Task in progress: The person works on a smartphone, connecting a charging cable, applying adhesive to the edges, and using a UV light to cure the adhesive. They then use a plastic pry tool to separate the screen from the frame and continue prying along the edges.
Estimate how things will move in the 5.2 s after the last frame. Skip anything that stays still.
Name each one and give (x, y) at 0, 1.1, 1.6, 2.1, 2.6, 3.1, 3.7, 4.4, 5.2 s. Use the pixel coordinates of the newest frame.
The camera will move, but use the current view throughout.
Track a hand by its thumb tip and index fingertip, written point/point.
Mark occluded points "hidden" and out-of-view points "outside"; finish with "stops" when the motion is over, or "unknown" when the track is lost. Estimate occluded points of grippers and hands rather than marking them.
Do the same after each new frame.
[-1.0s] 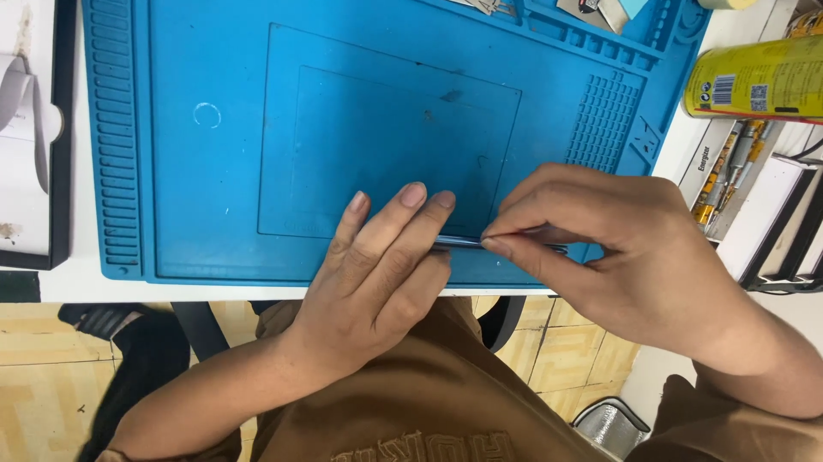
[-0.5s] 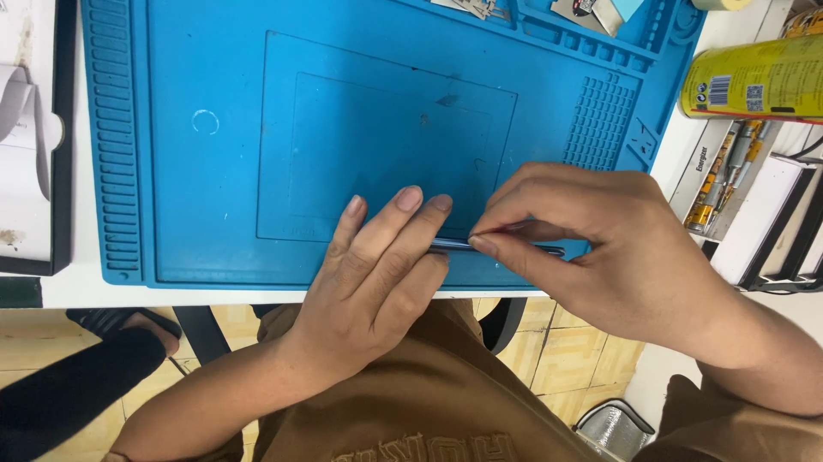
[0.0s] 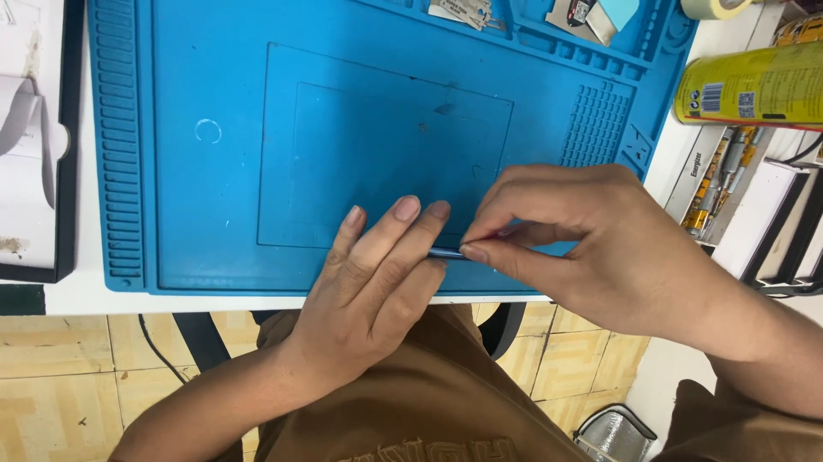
blue smartphone: (449, 253) (453, 242) (453, 243) (452, 245) (452, 244) (451, 246) (460, 264) (459, 273) (459, 271)
thin translucent blue pry card: (504, 232) (521, 221) (515, 210) (504, 220) (516, 214) (511, 224) (485, 233) (513, 233) (535, 244)
left hand: (437, 267)/(437, 267) (441, 264)/(439, 259) (443, 258)/(440, 256) (442, 262)/(441, 257) (440, 260)/(439, 258) (436, 257)/(439, 257) (453, 269)/(446, 261) (451, 283)/(435, 280) (450, 277)/(434, 278)
right hand: (471, 256)/(465, 250) (489, 246)/(471, 236) (482, 239)/(476, 224) (473, 240)/(474, 231) (484, 244)/(479, 235) (483, 249)/(480, 243) (462, 256)/(469, 255) (476, 259)/(479, 247) (493, 268)/(489, 261)

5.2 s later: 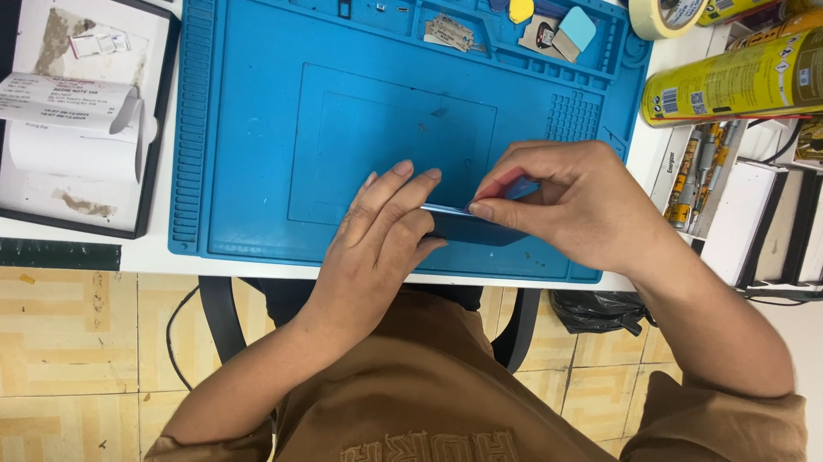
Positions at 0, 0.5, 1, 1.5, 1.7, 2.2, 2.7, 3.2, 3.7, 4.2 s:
blue smartphone: (451, 225) (455, 219) (460, 215) (471, 208) (467, 207) (457, 201) (456, 204) stops
thin translucent blue pry card: (507, 189) (511, 183) (494, 173) (496, 160) (503, 162) (490, 158) (496, 162) (507, 165) (501, 162) (492, 163)
left hand: (446, 234)/(430, 225) (449, 232)/(435, 214) (456, 232)/(449, 192) (469, 234)/(461, 173) (461, 228)/(457, 180) (451, 221)/(449, 175) stops
right hand: (475, 211)/(473, 206) (477, 203)/(481, 200) (472, 183)/(477, 178) (474, 174)/(477, 169) (473, 179)/(475, 176) (462, 178)/(464, 176) (466, 182)/(466, 176) (475, 184)/(475, 179) (468, 183)/(470, 183) (459, 188)/(464, 187)

